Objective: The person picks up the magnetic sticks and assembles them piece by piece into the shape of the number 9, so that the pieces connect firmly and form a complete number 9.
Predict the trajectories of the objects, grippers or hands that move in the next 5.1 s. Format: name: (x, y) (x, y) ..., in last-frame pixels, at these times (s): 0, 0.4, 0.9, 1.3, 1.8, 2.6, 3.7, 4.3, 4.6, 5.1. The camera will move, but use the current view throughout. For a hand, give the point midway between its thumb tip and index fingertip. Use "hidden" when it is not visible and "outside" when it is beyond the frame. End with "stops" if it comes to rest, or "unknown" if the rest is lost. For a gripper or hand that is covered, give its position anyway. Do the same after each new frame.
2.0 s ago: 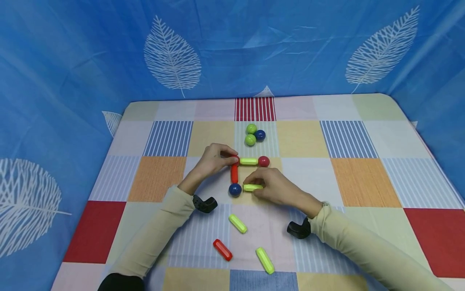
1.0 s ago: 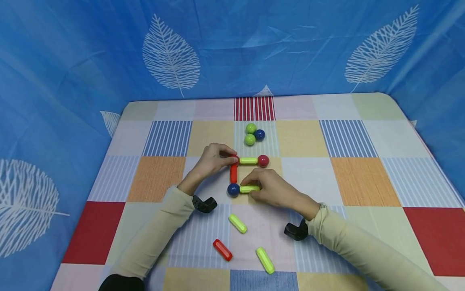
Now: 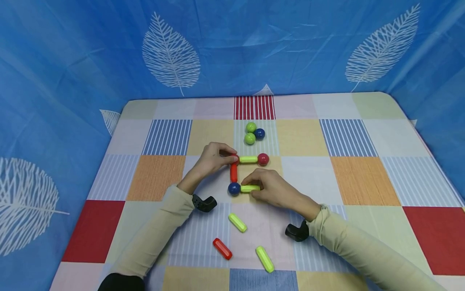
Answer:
lime green magnetic stick: (264, 259) (264, 259) (264, 259) (264, 259) (263, 258) (270, 190) (267, 173) (265, 174) stops
right hand: (249, 189) (249, 190) (259, 220) (262, 246) (257, 259) (268, 186) (269, 165) stops

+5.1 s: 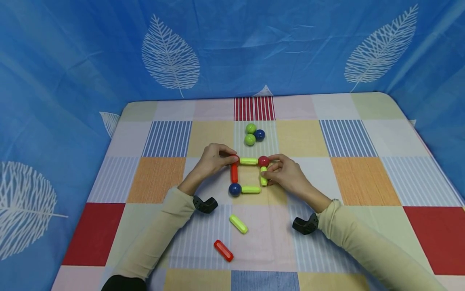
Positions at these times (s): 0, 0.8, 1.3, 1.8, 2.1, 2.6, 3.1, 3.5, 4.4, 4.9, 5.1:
blue magnetic ball: (259, 135) (259, 135) (259, 135) (261, 135) (275, 138) (296, 145) (303, 163) (297, 181) (284, 188) (283, 188) (279, 189)
left hand: (238, 157) (239, 157) (239, 157) (239, 157) (239, 157) (239, 157) (239, 157) (239, 157) (238, 183) (239, 191) (239, 191)
right hand: (267, 166) (268, 163) (265, 133) (264, 135) (277, 137) (298, 144) (305, 162) (300, 180) (287, 188) (286, 189) (282, 190)

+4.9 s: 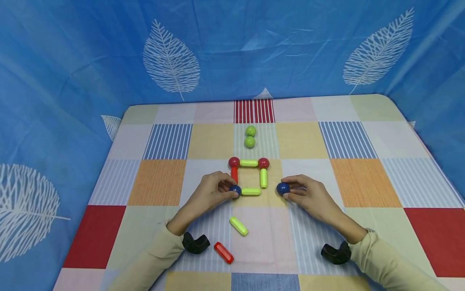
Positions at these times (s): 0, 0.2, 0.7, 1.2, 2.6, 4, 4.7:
blue magnetic ball: (283, 189) (279, 190) (270, 192) stops
left hand: (239, 192) (239, 192) (238, 191) (238, 191) (238, 193) (259, 194) (258, 193)
right hand: (285, 190) (282, 191) (272, 194) (268, 195) (269, 160) (263, 163) (263, 162)

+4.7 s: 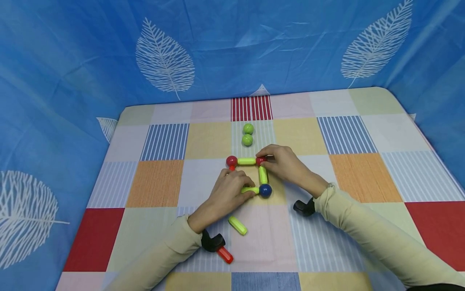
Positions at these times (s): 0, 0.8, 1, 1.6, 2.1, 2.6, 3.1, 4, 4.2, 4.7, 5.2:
lime green magnetic stick: (238, 225) (238, 225) (238, 225) (238, 225) (238, 225) (238, 225) (238, 225) (238, 225) (250, 216) (275, 206) (271, 205)
left hand: (256, 191) (250, 188) (244, 181) (233, 157) stops
right hand: (260, 160) (261, 160) (261, 160) (260, 161) (260, 161) (261, 161) (250, 173) (235, 226) (248, 217) (275, 205) (273, 205)

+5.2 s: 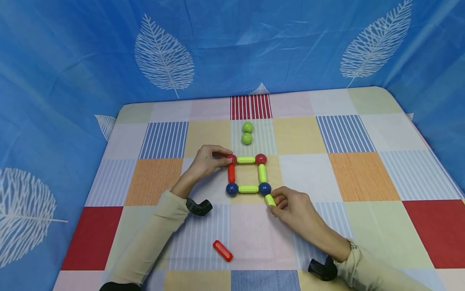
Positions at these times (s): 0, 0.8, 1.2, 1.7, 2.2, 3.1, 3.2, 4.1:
left hand: (233, 157) (234, 157) (233, 158) (233, 158) (233, 158) (233, 158) (233, 158) (256, 123)
right hand: (273, 204) (268, 204) (268, 203) (269, 204) (270, 200) (260, 157) stops

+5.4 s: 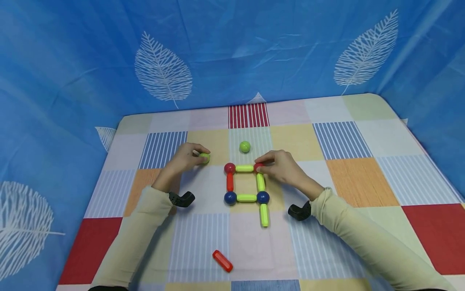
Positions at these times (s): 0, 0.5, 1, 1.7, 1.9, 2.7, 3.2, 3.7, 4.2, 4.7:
green magnetic ball: (204, 158) (200, 184) (206, 209) (229, 230) (236, 234) (263, 236) (266, 235) stops
left hand: (209, 156) (206, 184) (212, 210) (237, 234) (245, 238) (272, 241) (275, 240) (279, 240) (278, 239) (274, 240)

